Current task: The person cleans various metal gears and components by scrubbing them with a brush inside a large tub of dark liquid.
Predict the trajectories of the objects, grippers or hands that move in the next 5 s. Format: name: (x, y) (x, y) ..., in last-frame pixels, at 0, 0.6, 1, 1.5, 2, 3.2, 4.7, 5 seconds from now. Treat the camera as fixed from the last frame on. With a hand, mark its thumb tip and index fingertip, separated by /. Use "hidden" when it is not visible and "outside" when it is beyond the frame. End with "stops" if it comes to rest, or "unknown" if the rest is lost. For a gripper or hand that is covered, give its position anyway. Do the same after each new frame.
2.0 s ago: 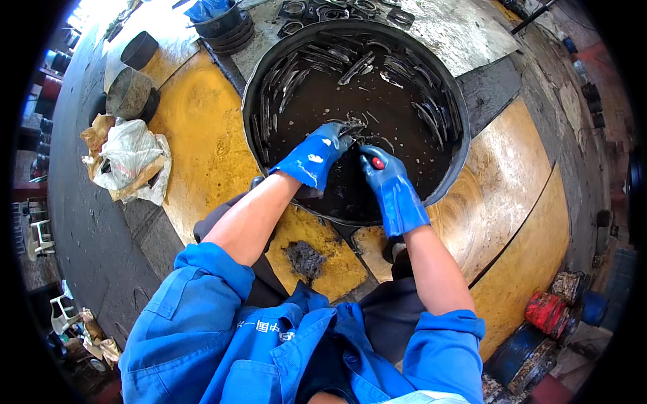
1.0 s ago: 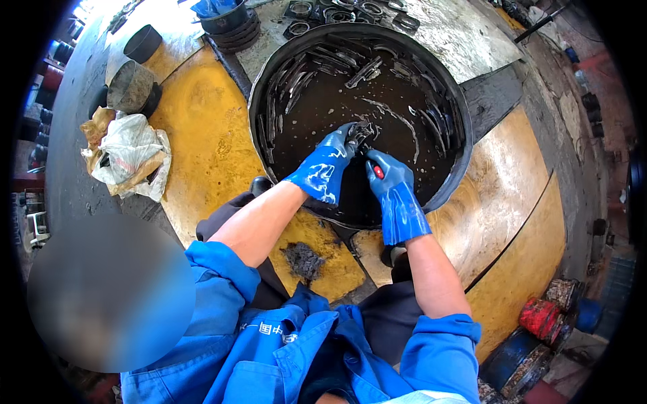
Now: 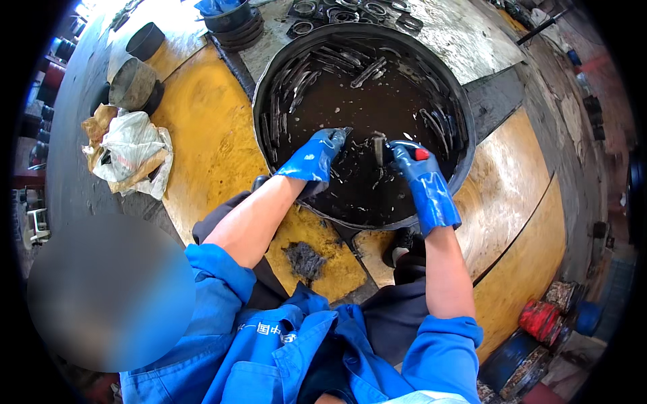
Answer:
red-tipped paintbrush: (392, 150) (352, 173) (371, 151) (388, 150) (386, 162) (385, 151) (359, 173) (356, 183)
square metal plate with ring opening: (356, 149) (338, 143) (352, 147) (351, 149) hidden (355, 145) (343, 158) (337, 159)
right hand: (396, 150)/(392, 145) (347, 175)/(346, 164) (373, 149)/(373, 142) (379, 146)/(379, 154) (376, 161)/(373, 166) (379, 151)/(378, 146) (357, 177)/(352, 169) (354, 189)/(348, 181)

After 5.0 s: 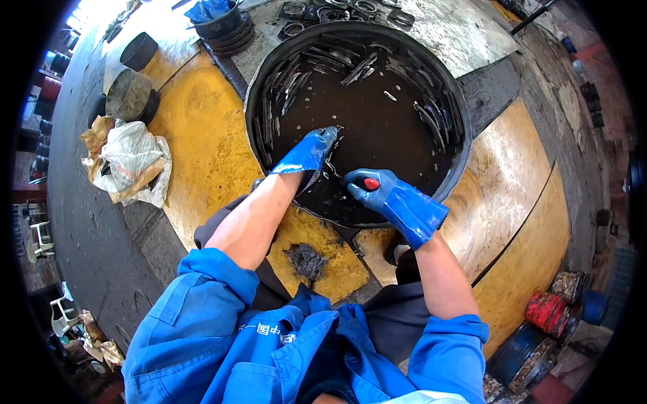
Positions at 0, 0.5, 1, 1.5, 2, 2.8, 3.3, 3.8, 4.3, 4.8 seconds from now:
red-tipped paintbrush: (354, 182) (349, 171) (366, 139) (384, 142) (387, 155) (385, 144) (365, 150) (373, 148) (359, 152) (356, 175)
square metal plate with ring opening: (335, 159) (334, 155) (343, 141) (354, 138) (347, 137) (344, 116) (350, 124) (340, 145) (339, 153) (330, 160)
left hand: (335, 130)/(340, 134) (337, 130)/(345, 135) (333, 131)/(335, 133) (341, 134)/(333, 138) (337, 126)/(339, 132) (318, 107)/(319, 109) (338, 108)/(345, 107) (330, 120)/(337, 130) (332, 130)/(338, 146) (335, 128)/(329, 138)
right hand: (352, 188)/(346, 180) (348, 177)/(340, 167) (368, 142)/(365, 134) (377, 140)/(376, 140) (387, 150)/(386, 149) (391, 141)/(387, 136) (366, 157)/(363, 148) (376, 162)/(373, 147) (355, 153)/(354, 146) (359, 186)/(353, 177)

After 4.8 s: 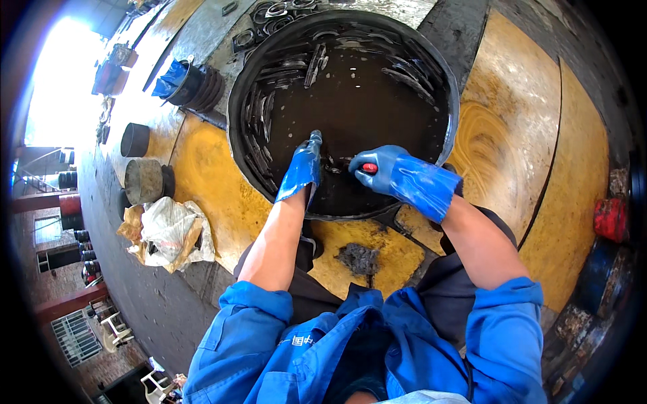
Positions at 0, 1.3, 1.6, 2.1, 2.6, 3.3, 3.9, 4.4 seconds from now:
red-tipped paintbrush: (354, 166) (393, 124) (402, 127) (396, 131) (391, 133) (365, 131) (337, 149) (344, 170)
square metal plate with ring opening: (330, 161) (326, 130) (346, 135) (351, 151) (354, 156) (340, 135) (325, 140) (321, 144)
left hand: (317, 131)/(321, 140) (297, 163)/(294, 159) (311, 162)/(313, 161) (321, 174)/(321, 174) (329, 181)/(322, 175) (334, 143)/(316, 142) (332, 137)/(323, 140) (325, 141)/(324, 149)
right hand: (361, 174)/(353, 168) (401, 111)/(393, 113) (387, 120)/(380, 123) (386, 131)/(381, 136) (383, 133)/(385, 142) (354, 130)/(349, 138) (337, 158)/(339, 156) (357, 169)/(342, 163)

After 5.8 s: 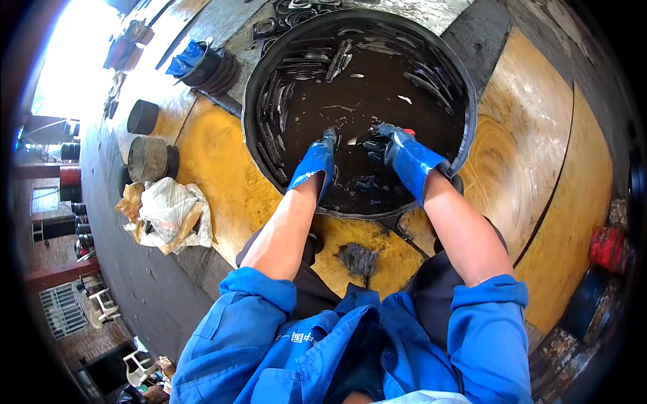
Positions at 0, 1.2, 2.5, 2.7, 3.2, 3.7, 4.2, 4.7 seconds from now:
red-tipped paintbrush: (381, 136) (365, 152) (358, 158) (354, 149) (376, 116) (394, 123) (358, 135) (371, 141)
square metal plate with ring opening: (349, 149) (349, 141) (332, 152) (330, 147) (354, 131) (344, 131) (326, 117) (338, 112)
left hand: (330, 132)/(334, 141) (342, 129)/(342, 129) (323, 154)/(322, 145) (318, 145)/(320, 130) (338, 125)/(341, 135) (346, 132)/(344, 135) (305, 114)/(310, 110) (318, 113)/(316, 103)
right hand: (377, 127)/(371, 126) (371, 162)/(367, 156) (359, 166)/(352, 159) (358, 158)/(351, 150) (372, 114)/(370, 112) (384, 124)/(388, 128) (359, 141)/(357, 131) (384, 156)/(366, 144)

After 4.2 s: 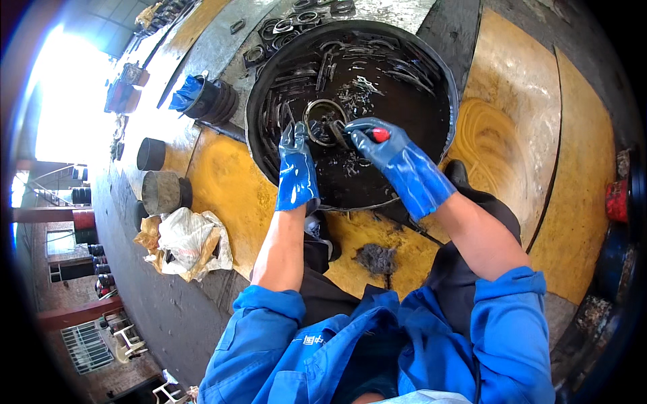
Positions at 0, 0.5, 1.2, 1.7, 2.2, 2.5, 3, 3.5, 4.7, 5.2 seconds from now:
red-tipped paintbrush: (353, 132) (366, 136) (363, 109) (345, 120) (358, 102) (356, 109) (369, 128) (365, 136) (357, 138) (359, 109)
square metal plate with ring opening: (322, 122) (332, 116) (331, 117) (335, 118) (340, 120) (343, 118) (343, 120) (342, 128) (341, 126) (328, 124)
left hand: (303, 122)/(308, 119) (314, 119)/(311, 111) (304, 131)/(317, 127) (308, 126)/(318, 123) (310, 123)/(317, 119) (313, 122)/(319, 118) (316, 131)/(320, 128) (326, 124)/(324, 118) (329, 122)/(329, 116) (308, 132)/(313, 132)
right hand: (355, 137)/(351, 129) (380, 147)/(361, 138) (366, 122)/(360, 105) (351, 119)/(345, 111) (369, 97)/(364, 92) (370, 99)/(363, 98) (370, 117)/(366, 119) (377, 151)/(361, 142) (375, 152)/(363, 141) (362, 120)/(358, 105)

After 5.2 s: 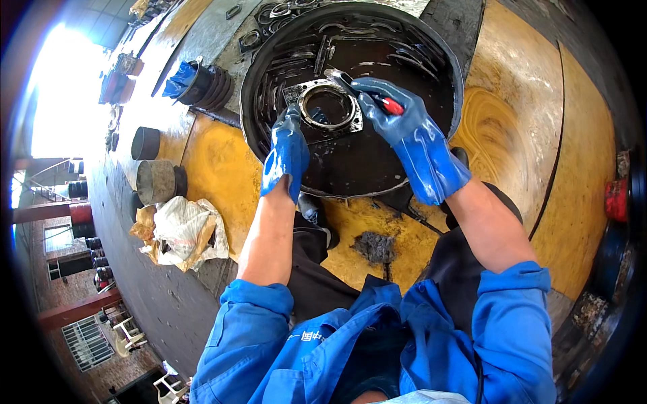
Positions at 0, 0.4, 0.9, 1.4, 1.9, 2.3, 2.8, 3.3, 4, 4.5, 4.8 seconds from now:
red-tipped paintbrush: (360, 92) (344, 103) (360, 112) (360, 133) (363, 123) (391, 79) (385, 93) (374, 111) (373, 109) (390, 78) (389, 76)
square metal plate with ring opening: (327, 107) (333, 105) (338, 107) (345, 107) (339, 112) (341, 114) (360, 127) (341, 95) (344, 114) (342, 111) (345, 108)
left hand: (305, 115)/(310, 115) (313, 124)/(321, 124) (313, 106)/(319, 104) (328, 104)/(328, 99) (322, 106)/(324, 103) (308, 116)/(317, 119) (330, 120)/(337, 121) (327, 98)/(326, 91) (319, 109)/(323, 109) (308, 118)/(317, 115) (291, 130)/(302, 113)
right hand: (363, 103)/(358, 87) (346, 107)/(340, 96) (360, 117)/(350, 110) (368, 142)/(357, 131) (380, 140)/(362, 128) (392, 93)/(384, 77) (390, 104)/(383, 91) (376, 118)/(367, 106) (386, 126)/(368, 115) (396, 90)/(388, 75) (394, 87)/(388, 73)

